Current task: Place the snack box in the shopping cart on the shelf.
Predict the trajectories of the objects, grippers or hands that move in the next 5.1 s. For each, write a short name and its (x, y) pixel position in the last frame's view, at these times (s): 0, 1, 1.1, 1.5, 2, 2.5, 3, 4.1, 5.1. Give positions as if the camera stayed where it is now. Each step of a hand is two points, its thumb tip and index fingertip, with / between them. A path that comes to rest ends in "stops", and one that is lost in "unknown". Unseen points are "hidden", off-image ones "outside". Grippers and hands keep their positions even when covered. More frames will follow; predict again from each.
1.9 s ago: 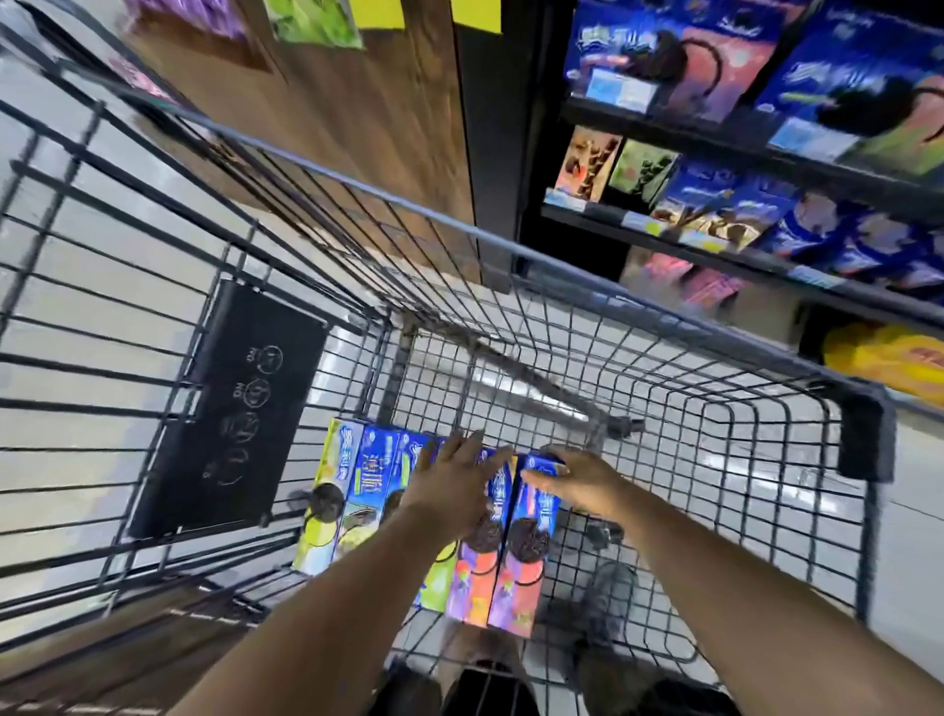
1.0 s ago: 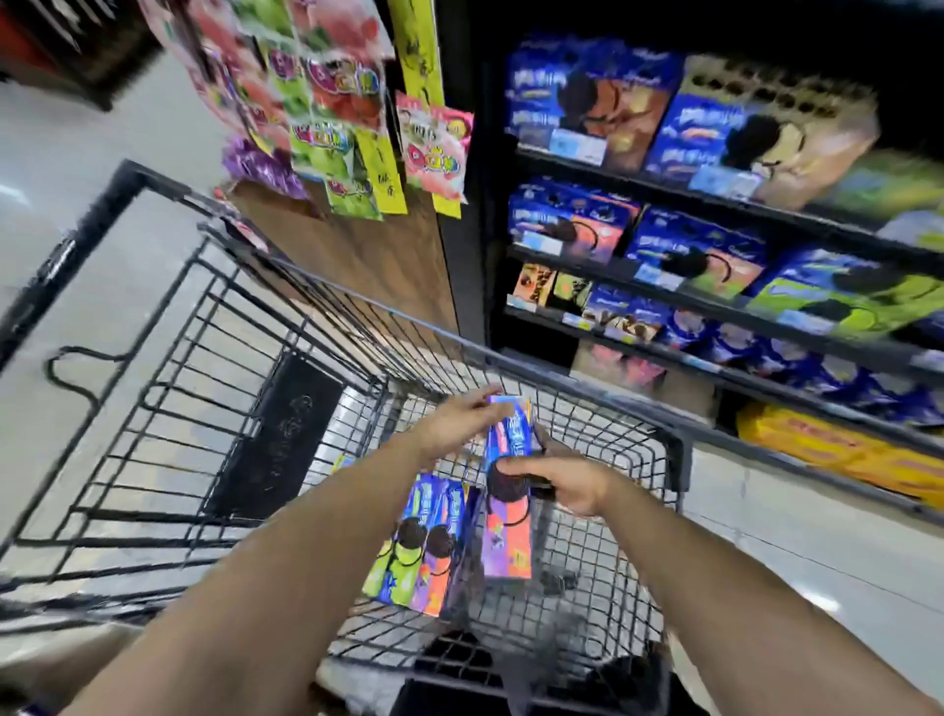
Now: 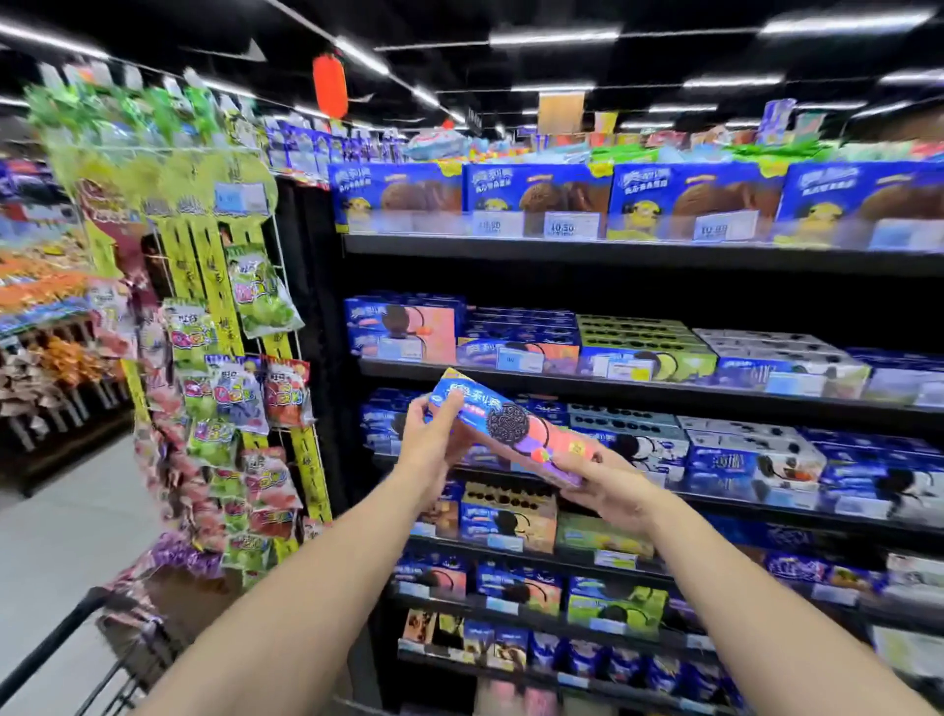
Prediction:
blue and pink-purple Oreo boxes: (512, 430) (544, 334) (544, 332) (533, 325) (528, 312) stops
blue and pink-purple Oreo boxes: outside outside outside outside outside outside outside outside (390, 645)
left hand: (464, 398)/(451, 407) (510, 331)/(489, 311) (508, 331)/(489, 303) (524, 342)/(520, 332) (515, 330)/(503, 320) (459, 389)/(454, 388) (295, 648)/(289, 652) outside (377, 581)/(375, 598)
right hand: (553, 468)/(552, 444) (572, 334)/(573, 298) (572, 335)/(573, 299) (571, 333)/(582, 322) (543, 331)/(544, 316) (485, 391)/(480, 383) (354, 652)/(350, 650) outside (391, 634)/(393, 651)

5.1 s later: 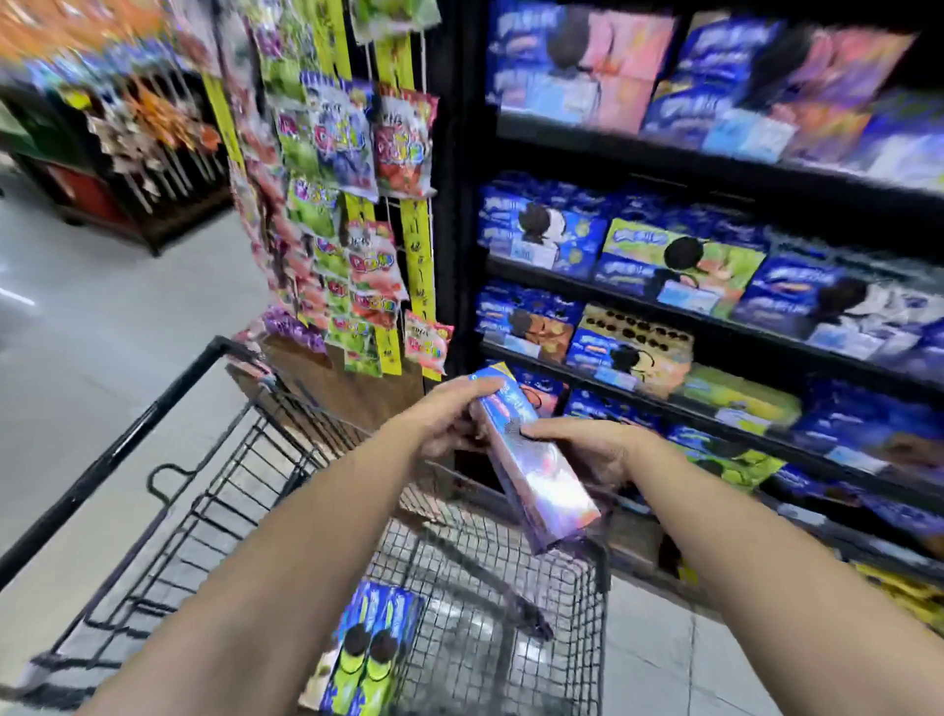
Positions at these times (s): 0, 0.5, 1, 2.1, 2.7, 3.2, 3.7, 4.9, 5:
blue and pink-purple Oreo boxes: (531, 459) (780, 183) outside outside outside outside outside outside outside
left hand: (500, 388)/(497, 405) (604, 179)/(597, 201) (792, 49)/(756, 16) (753, 12)/outside (765, 97)/(771, 74) (747, 111)/(749, 96) (756, 111)/(762, 89) (825, 96)/(842, 55) (823, 94)/(836, 55)
right hand: (517, 444)/(513, 458) (752, 276)/(718, 286) outside (913, 40)/outside (841, 99)/(898, 30) (843, 116)/(901, 29) (846, 117)/(879, 31) (869, 92)/(867, 66) (864, 91)/(866, 57)

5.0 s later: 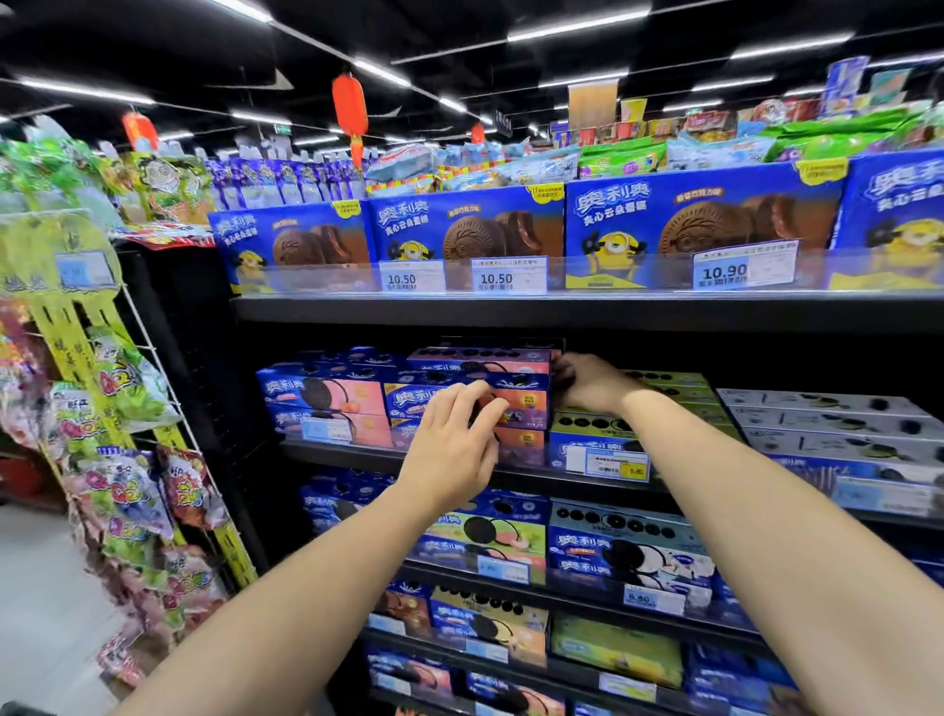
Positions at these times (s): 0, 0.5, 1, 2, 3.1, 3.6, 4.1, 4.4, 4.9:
left hand: (489, 436)/(493, 404) (490, 433)/(494, 401) (487, 433)/(491, 403) (479, 434)/(491, 407) (492, 430)/(498, 400) (460, 460)/(465, 430) (338, 621)/(351, 585) outside outside
right hand: (549, 405)/(543, 380) (538, 403)/(535, 369) (539, 408)/(531, 371) (537, 411)/(531, 367) (570, 399)/(525, 362) (569, 430)/(556, 377) (432, 633)/(427, 576) outside outside

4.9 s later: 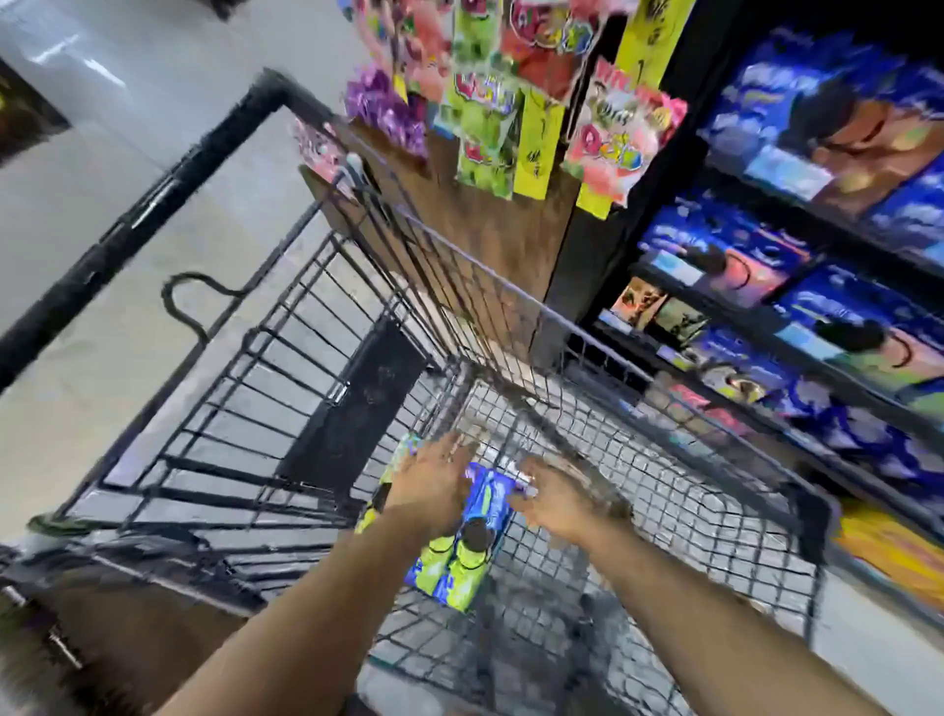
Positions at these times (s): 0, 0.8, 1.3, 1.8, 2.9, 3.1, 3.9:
blue and green Oreo boxes: (475, 539) (473, 542) (606, 562) outside hidden hidden hidden
left hand: (462, 491)/(472, 441) (425, 526)/(455, 493) (591, 438)/(572, 430) outside unknown
right hand: (511, 499)/(518, 469) (466, 521)/(507, 492) (585, 536)/(572, 543) outside unknown

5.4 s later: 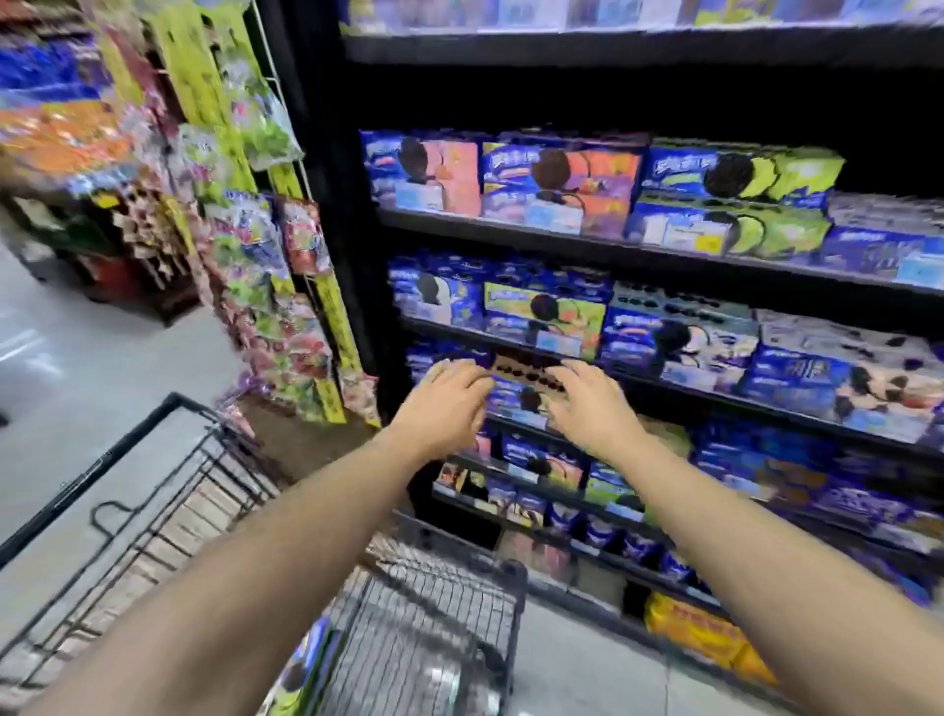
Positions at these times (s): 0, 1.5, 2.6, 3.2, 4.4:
blue and green Oreo boxes: (297, 672) (265, 666) (517, 534) (730, 326) (771, 177)
left hand: (479, 406)/(489, 383) (252, 693)/(279, 655) (501, 461)/(495, 466) (654, 296)/(643, 303) (679, 220)/(695, 169)
right hand: (546, 397)/(552, 367) (288, 637)/(315, 629) (526, 517)/(512, 541) (774, 384)/(782, 348) (813, 207)/(832, 149)

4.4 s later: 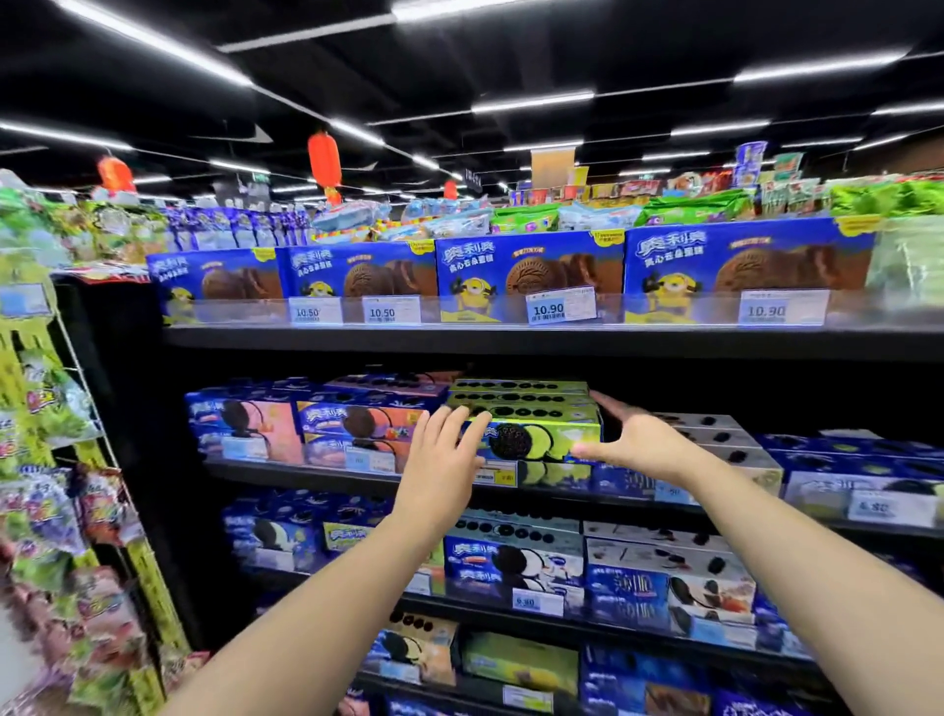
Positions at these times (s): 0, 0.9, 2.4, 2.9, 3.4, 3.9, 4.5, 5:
blue and green Oreo boxes: (522, 433) (520, 422) (544, 394) stops
left hand: (475, 461)/(477, 417) (460, 460)/(472, 416) outside outside outside outside outside outside
right hand: (569, 449)/(585, 388) (575, 447)/(598, 422) outside outside outside outside outside outside

